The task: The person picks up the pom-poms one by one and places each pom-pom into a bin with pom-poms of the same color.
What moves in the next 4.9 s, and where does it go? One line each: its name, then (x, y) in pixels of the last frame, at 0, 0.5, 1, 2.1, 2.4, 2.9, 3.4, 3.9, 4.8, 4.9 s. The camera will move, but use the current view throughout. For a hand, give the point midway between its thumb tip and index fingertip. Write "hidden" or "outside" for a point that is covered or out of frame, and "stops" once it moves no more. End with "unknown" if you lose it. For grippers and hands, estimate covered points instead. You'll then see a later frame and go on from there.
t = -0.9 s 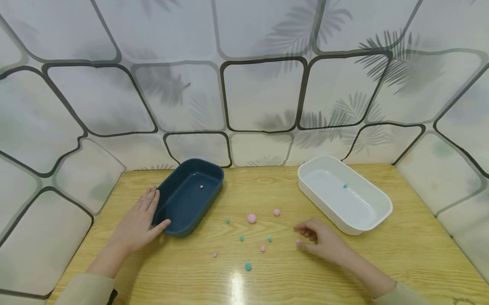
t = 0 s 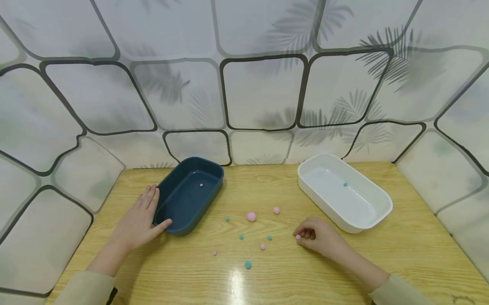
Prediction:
small pink pom-pom: (298, 237) (288, 227) (272, 214) (231, 181) (222, 174) (210, 170) (204, 177) (204, 179) (205, 195) (205, 195)
right hand: (295, 237) (286, 227) (271, 215) (229, 182) (220, 175) (208, 170) (203, 176) (204, 178) (212, 174) (217, 174)

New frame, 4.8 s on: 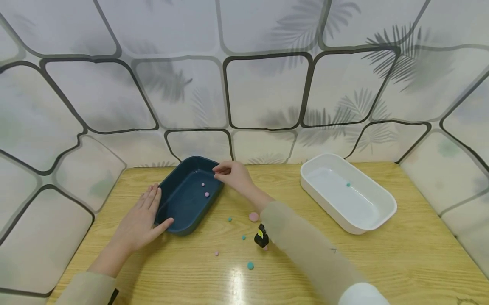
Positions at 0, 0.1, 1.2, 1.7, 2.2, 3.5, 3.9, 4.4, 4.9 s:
medium pink pom-pom: hidden hidden (279, 210) (279, 210) (279, 210) (278, 209) (276, 203) (261, 186) (238, 173)
right hand: (214, 173) (219, 173) (260, 181) (275, 191) (279, 198) (277, 208) (275, 202) (259, 186) (236, 173)

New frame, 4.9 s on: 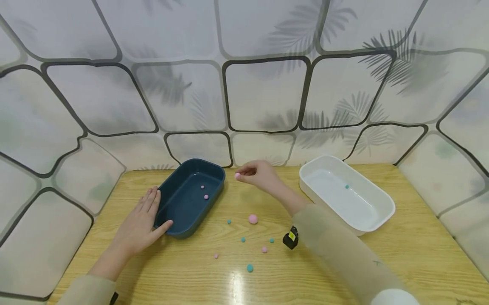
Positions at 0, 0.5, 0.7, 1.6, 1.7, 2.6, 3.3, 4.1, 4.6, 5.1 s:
medium pink pom-pom: (238, 175) (220, 174) (216, 175) (206, 188) stops
right hand: (235, 175) (218, 173) (215, 174) (213, 179) (213, 179) (226, 177) (247, 195) (260, 223) (260, 238) (261, 247)

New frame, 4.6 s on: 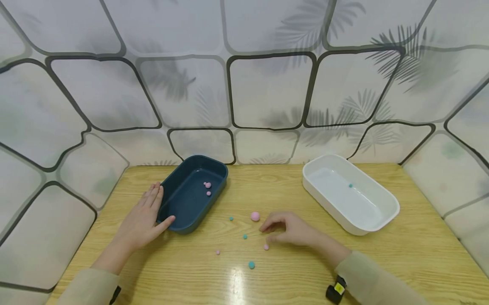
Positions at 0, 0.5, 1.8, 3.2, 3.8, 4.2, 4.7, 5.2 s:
small pink pom-pom: (267, 247) (267, 247) (263, 235) (225, 182) (217, 176) (214, 176) (215, 177) hidden
right hand: (262, 236) (263, 245) (261, 237) (224, 183) (216, 175) stops

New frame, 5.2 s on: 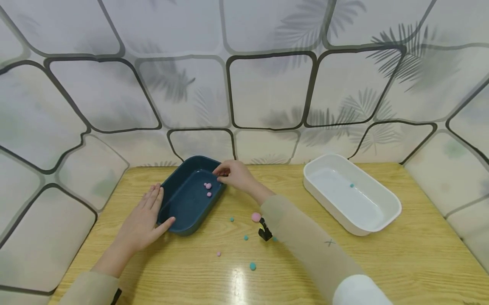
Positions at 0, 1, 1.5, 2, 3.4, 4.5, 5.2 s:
large pink pom-pom: (256, 217) (256, 217) (256, 217) (256, 217) (253, 212) (228, 178) (215, 177)
right hand: (216, 176) (231, 181) (244, 190) (250, 203) (251, 214) (226, 179) (213, 177)

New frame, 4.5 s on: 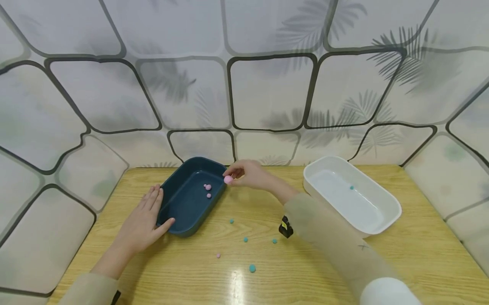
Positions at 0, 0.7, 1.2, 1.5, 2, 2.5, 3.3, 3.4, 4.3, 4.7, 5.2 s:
large pink pom-pom: (228, 180) (215, 178) (209, 178) (207, 177) (186, 181) stops
right hand: (226, 180) (213, 178) (207, 178) (206, 177) (207, 178) (209, 177) (216, 193) (217, 196) (217, 229) (215, 241) (215, 250)

